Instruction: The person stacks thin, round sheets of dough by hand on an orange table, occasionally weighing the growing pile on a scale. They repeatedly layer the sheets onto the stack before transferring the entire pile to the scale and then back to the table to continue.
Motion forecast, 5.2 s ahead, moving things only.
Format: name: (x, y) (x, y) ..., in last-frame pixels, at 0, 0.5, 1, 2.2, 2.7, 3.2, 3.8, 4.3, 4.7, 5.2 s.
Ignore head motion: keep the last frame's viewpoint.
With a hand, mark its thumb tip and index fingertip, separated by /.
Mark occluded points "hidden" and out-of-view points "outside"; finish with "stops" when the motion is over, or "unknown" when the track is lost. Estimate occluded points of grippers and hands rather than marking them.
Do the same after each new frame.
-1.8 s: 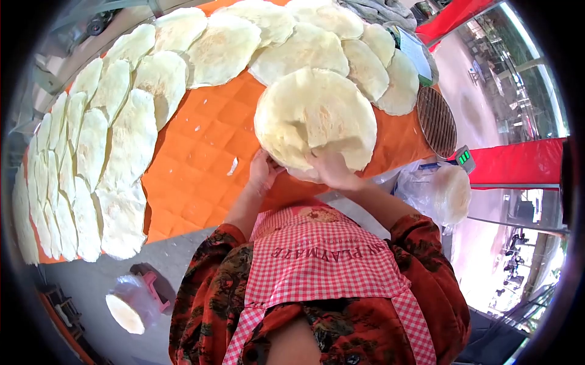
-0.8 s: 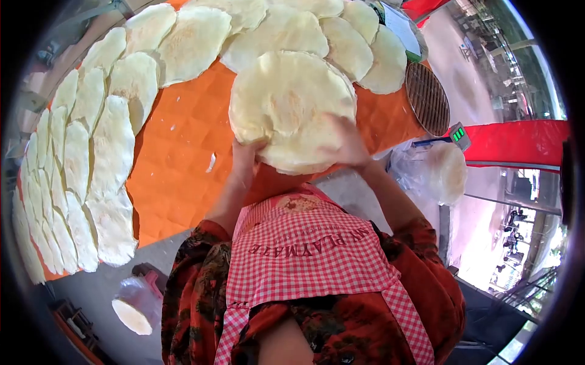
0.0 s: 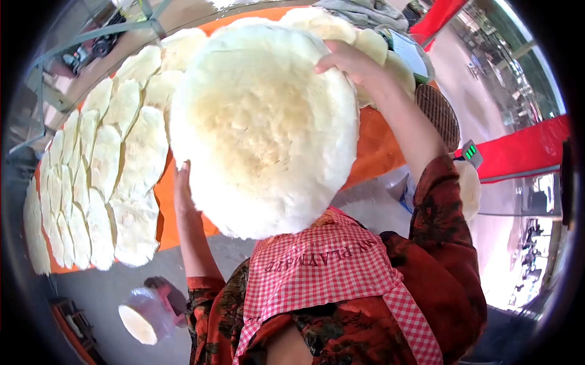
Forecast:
stack of round dough sheets: (263, 130) (275, 156) (272, 143) (275, 143) (278, 145) (271, 145) (265, 152) stops
left hand: (186, 161)/(185, 155) (230, 175)/(232, 172) (241, 178)/(240, 175) (236, 169)/(238, 162) (243, 171)/(236, 168) (235, 169)/(235, 169) (250, 198)/(247, 181) (267, 198)/(254, 182) (266, 192)/(254, 183) (262, 191)/(252, 183)
right hand: (317, 64)/(303, 53) (325, 141)/(318, 139) (322, 134)/(319, 138) (328, 137)/(325, 133) (317, 120)/(324, 114) (299, 131)/(302, 111) (286, 199)/(267, 179) (286, 186)/(267, 174) (285, 185)/(269, 173) (285, 179)/(270, 176)

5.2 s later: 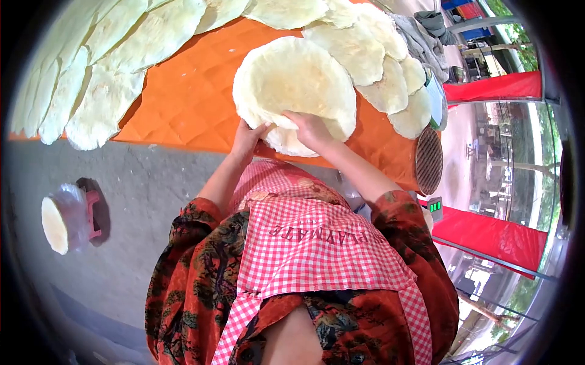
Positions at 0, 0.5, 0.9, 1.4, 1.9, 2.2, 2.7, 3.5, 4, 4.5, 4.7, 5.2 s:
stack of round dough sheets: (294, 94) (292, 95) (291, 93) (293, 92) (304, 96) (306, 100) (310, 100) (375, 116) (423, 225) (424, 238) (414, 233) (415, 233)
left hand: (267, 123)/(259, 112) (262, 123)/(258, 114) (263, 129)/(258, 114) (235, 94)/(245, 104) (261, 95)/(264, 97) (256, 96)/(254, 97) (261, 89)/(252, 90) (362, 85)/(356, 63) (433, 203)/(435, 195) (432, 221)/(431, 217) (419, 218)/(418, 213) (424, 212)/(420, 206)
right hand: (297, 124)/(284, 113) (285, 133)/(280, 121) (283, 130)/(276, 117) (296, 143)/(301, 123) (357, 132)/(341, 129) (364, 124)/(350, 120) (359, 123)/(348, 119) (388, 143)/(389, 132) (419, 252)/(419, 250) (421, 260)/(420, 259) (413, 255)/(411, 255) (413, 264)/(407, 260)

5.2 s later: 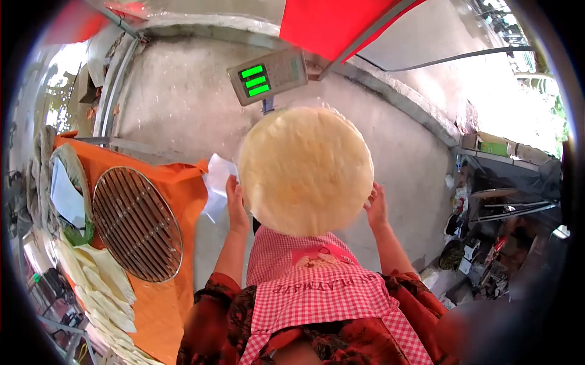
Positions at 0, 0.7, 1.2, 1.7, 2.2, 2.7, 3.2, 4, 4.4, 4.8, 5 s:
stack of round dough sheets: (306, 171) (295, 172) (313, 145) (278, 194) stops
thin round dough sheet: (109, 303) (109, 303) (109, 303) (109, 303) (111, 302) (106, 278) (104, 263) (99, 272) (100, 339) (129, 328) (140, 320)
thin round dough sheet: (107, 289) (107, 289) (107, 289) (107, 289) (107, 289) (107, 289) (131, 302) hidden hidden hidden hidden
left hand: (243, 186)/(235, 176) (276, 203)/(265, 177) (228, 284)/(222, 278) (181, 342)/(180, 340) (157, 342)/(156, 343) (157, 340)/(155, 340) (157, 339)/(156, 340) (159, 341)/(157, 342) (158, 346)/(157, 346) (157, 353)/(156, 353) (156, 352)/(156, 352)
right hand: (378, 187)/(367, 184) (337, 183)/(348, 162) (348, 156)/(358, 135) (161, 320)/(163, 318) (108, 301)/(109, 297) (102, 275)/(99, 265) (89, 257)/(85, 245) (76, 276)/(70, 263) (91, 361)/(82, 350) (129, 348)/(123, 338) (114, 303)/(114, 298)

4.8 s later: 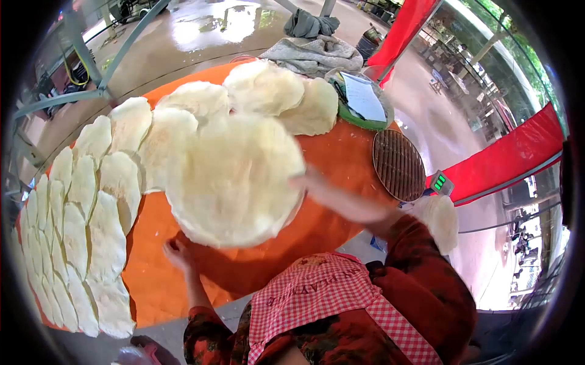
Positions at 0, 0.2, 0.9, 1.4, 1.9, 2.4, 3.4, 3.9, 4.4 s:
thin round dough sheet: (235, 180) (238, 197) (238, 197) (238, 197) (238, 197) hidden hidden hidden hidden
thin round dough sheet: (263, 89) (263, 89) (296, 108) (294, 99) (241, 88) (237, 191) (241, 194) (241, 194) hidden
thin round dough sheet: (313, 108) (313, 108) (300, 113) (292, 116) (255, 115) hidden hidden hidden hidden
thin round dough sheet: (167, 146) (167, 146) (167, 146) (167, 146) (167, 146) (167, 146) (188, 121) (174, 125) (232, 189)
left hand: (177, 241)/(174, 240) (180, 240)/(177, 239) (179, 238)/(175, 241) (180, 237)/(176, 238) (176, 241)/(174, 241) (160, 242)/(158, 243) (161, 240)/(159, 240) (161, 242)/(158, 243) (217, 253)/(220, 250)
right hand: (292, 179)/(285, 169) (300, 153)/(304, 153) (332, 110)/(336, 111) (322, 87)/(320, 85) (282, 69)/(276, 60) (237, 143)/(242, 145) (216, 99)/(219, 98) (223, 92)/(221, 84) (280, 183)/(292, 184)

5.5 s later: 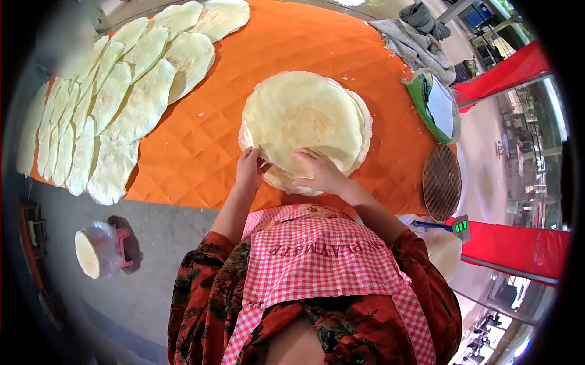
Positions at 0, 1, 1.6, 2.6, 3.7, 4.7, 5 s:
thin round dough sheet: (303, 123) (321, 78) (300, 117) (319, 89) (306, 122) (309, 107) (313, 116)
left hand: (257, 146)/(264, 146) (269, 153)/(266, 148) (269, 152)/(270, 147) (271, 162)/(272, 159) (284, 157)/(284, 151) (277, 157)/(271, 155) (279, 153)/(280, 156)
right hand: (299, 176)/(299, 154) (347, 66)/(346, 66) (308, 152)/(304, 150) (343, 124)/(338, 123) (310, 165)/(310, 146) (327, 145)/(321, 143) (317, 153)/(315, 150)

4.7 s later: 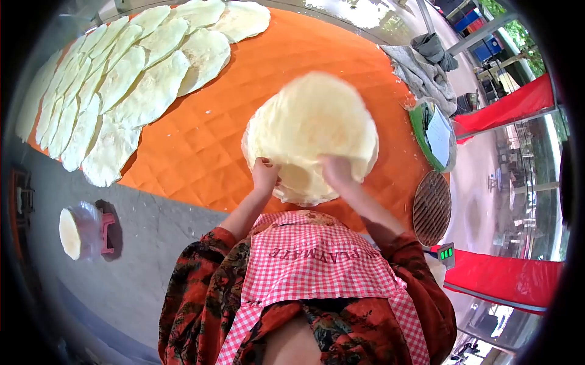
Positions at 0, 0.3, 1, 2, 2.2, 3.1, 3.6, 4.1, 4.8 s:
thin round dough sheet: (315, 120) (318, 129) (324, 109) (318, 133) (319, 131) (315, 131) (326, 117) (309, 133) (331, 61)
left hand: (277, 165)/(271, 162) (280, 160)/(281, 164) (264, 205)/(259, 204) (279, 189)/(284, 189) (280, 188)/(281, 185) (288, 174)/(290, 174) (289, 180)/(288, 176) (292, 176)/(290, 173) (287, 172)/(291, 173)
right hand: (327, 159)/(322, 156) (317, 166)/(315, 162) (338, 144)/(331, 139) (321, 171)/(315, 167) (324, 166)/(320, 166) (319, 168)/(317, 162) (329, 153)/(327, 153) (307, 177)/(308, 170) (364, 103)/(361, 101)

